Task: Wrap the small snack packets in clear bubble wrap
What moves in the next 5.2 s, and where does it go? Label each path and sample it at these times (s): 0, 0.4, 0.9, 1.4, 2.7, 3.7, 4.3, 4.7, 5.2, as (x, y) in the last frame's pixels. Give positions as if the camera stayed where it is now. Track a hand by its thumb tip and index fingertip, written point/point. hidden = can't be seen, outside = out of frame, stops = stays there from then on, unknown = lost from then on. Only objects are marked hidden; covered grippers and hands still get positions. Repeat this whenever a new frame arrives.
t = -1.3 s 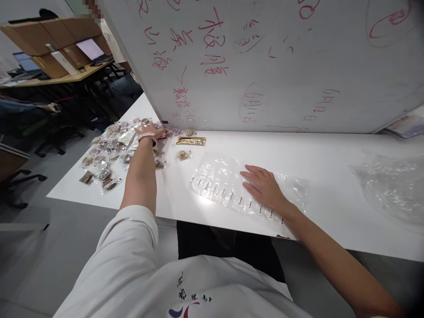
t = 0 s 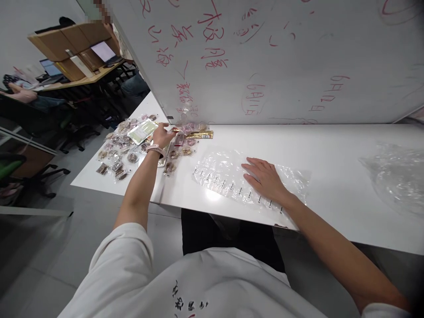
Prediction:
clear wrap sheet with black marks: (244, 179) (244, 179) (244, 179) (244, 179) (249, 196) (248, 184) stops
small red and white snack packet: hidden hidden (173, 127) (259, 182) (255, 198) (253, 195) (259, 192) (255, 193) (250, 192)
left hand: (175, 134)/(168, 127) (185, 142)/(178, 133) (178, 132)/(169, 115) (260, 196)/(269, 174) (245, 226)/(251, 210) (228, 187)/(236, 184) (256, 196)/(258, 189) (247, 192)/(250, 187) (207, 177)/(195, 190)
right hand: (247, 175)/(241, 167) (246, 174)/(241, 167) (243, 183)/(235, 172) (269, 171)/(259, 167) (265, 228)/(266, 200) (272, 192)/(279, 200) (271, 183)/(265, 183) (258, 200)/(254, 187) (258, 200)/(255, 188)

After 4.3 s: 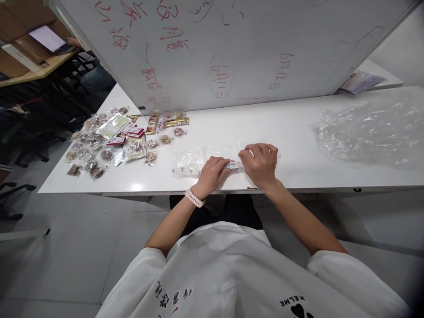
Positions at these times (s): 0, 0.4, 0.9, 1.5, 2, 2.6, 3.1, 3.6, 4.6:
clear wrap sheet with black marks: (224, 161) (225, 160) (223, 161) (221, 164) (221, 163) (225, 158) (225, 153) (223, 153) (231, 147)
small red and white snack packet: (232, 165) (229, 167) (225, 167) (226, 167) (224, 168) (229, 159) (227, 153) stops
left hand: (229, 169)/(231, 162) (221, 166)/(224, 163) (186, 161)/(176, 174) (176, 174)/(174, 179) (200, 173)/(201, 164) (227, 159)/(222, 159) (222, 146)/(221, 145) (222, 145)/(221, 146) unknown
right hand: (240, 155)/(236, 157) (232, 172)/(228, 162) (232, 172)/(229, 162) (232, 173)/(229, 163) (232, 173)/(229, 163) (230, 162)/(235, 160) (235, 147)/(239, 144) (229, 158)/(227, 150) (231, 157)/(226, 154)

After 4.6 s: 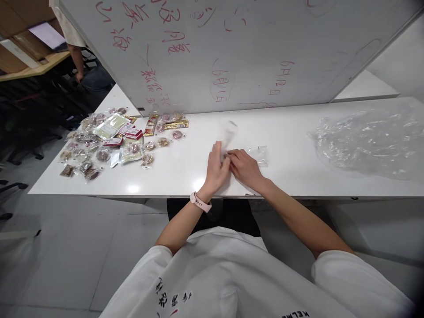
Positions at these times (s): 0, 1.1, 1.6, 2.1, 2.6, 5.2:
clear wrap sheet with black marks: (230, 152) (244, 158) (241, 156) (223, 154) (227, 154) (352, 90)
right hand: (231, 162)/(225, 159) (269, 156)/(271, 157) (251, 147)/(253, 151) (232, 148)/(223, 146) (227, 156)/(231, 150) (357, 70)/(367, 74)

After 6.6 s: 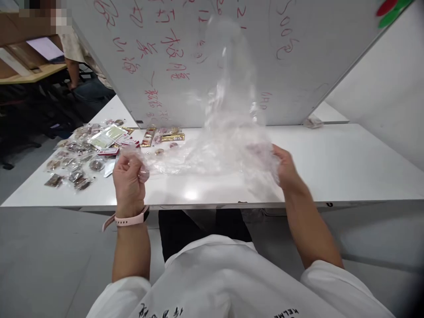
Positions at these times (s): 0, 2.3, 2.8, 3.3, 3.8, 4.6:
large crinkled clear wrap sheet: (222, 141) (259, 172) stops
pink round snack packet: (175, 147) (175, 147) hidden hidden hidden (203, 152)
golden round snack packet: (159, 152) (159, 152) hidden hidden hidden (195, 152)
left hand: (147, 154)/(136, 159) (169, 178)/(178, 167) (176, 150)/(182, 147) (165, 141)/(164, 132) (184, 143)/(187, 136) (207, 152)/(203, 145)
right hand: (257, 161)/(253, 153) (325, 175)/(329, 156) (214, 166)/(210, 158) stops

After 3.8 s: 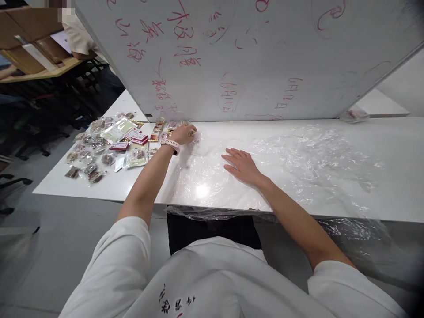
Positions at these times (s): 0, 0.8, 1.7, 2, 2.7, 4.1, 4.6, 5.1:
large crinkled clear wrap sheet: (278, 172) (278, 172) (272, 178) (269, 176) (261, 178) (250, 179) (250, 180) (244, 176)
pink round snack packet: hidden (214, 154) (202, 194) stops
golden round snack packet: hidden (204, 153) (213, 192) stops
left hand: (192, 139)/(196, 131) (216, 152)/(212, 144) (195, 158)/(195, 161) (184, 151)/(184, 149) (197, 152)/(195, 157) (155, 163)/(150, 160) (184, 215)/(187, 219) (196, 166)/(210, 170)
right hand: (225, 165)/(221, 157) (226, 164)/(222, 156) (242, 231)/(239, 222) (237, 219)/(235, 211) unknown

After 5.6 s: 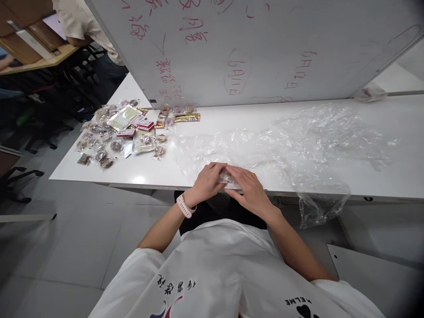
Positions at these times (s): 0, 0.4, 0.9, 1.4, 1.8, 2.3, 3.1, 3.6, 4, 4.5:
large crinkled clear wrap sheet: (248, 159) (247, 161) (251, 159) (256, 163) (271, 167) (277, 163) (231, 162) (227, 154) stops
pink round snack packet: (225, 176) (223, 167) (217, 163) (222, 170) (226, 166) (234, 167) hidden hidden (247, 179) (237, 182)
golden round snack packet: (227, 179) (228, 168) (222, 168) (227, 173) (229, 170) (236, 172) hidden hidden hidden hidden
left hand: (223, 181)/(230, 167) (222, 165)/(213, 165) (218, 183)/(218, 181) (233, 174)/(229, 153) (233, 180)/(234, 167) (234, 176)/(242, 174) (232, 183)/(242, 182) (243, 183)/(246, 185) (247, 185)/(247, 174) (210, 148)/(193, 141)
right hand: (230, 188)/(225, 170) (242, 167)/(241, 167) (224, 177)/(220, 164) (228, 175)/(225, 163) (250, 197)/(247, 195) (328, 149)/(335, 156) (208, 145)/(206, 145) (243, 138)/(236, 137) (236, 193)/(242, 172) (231, 186)/(236, 175)

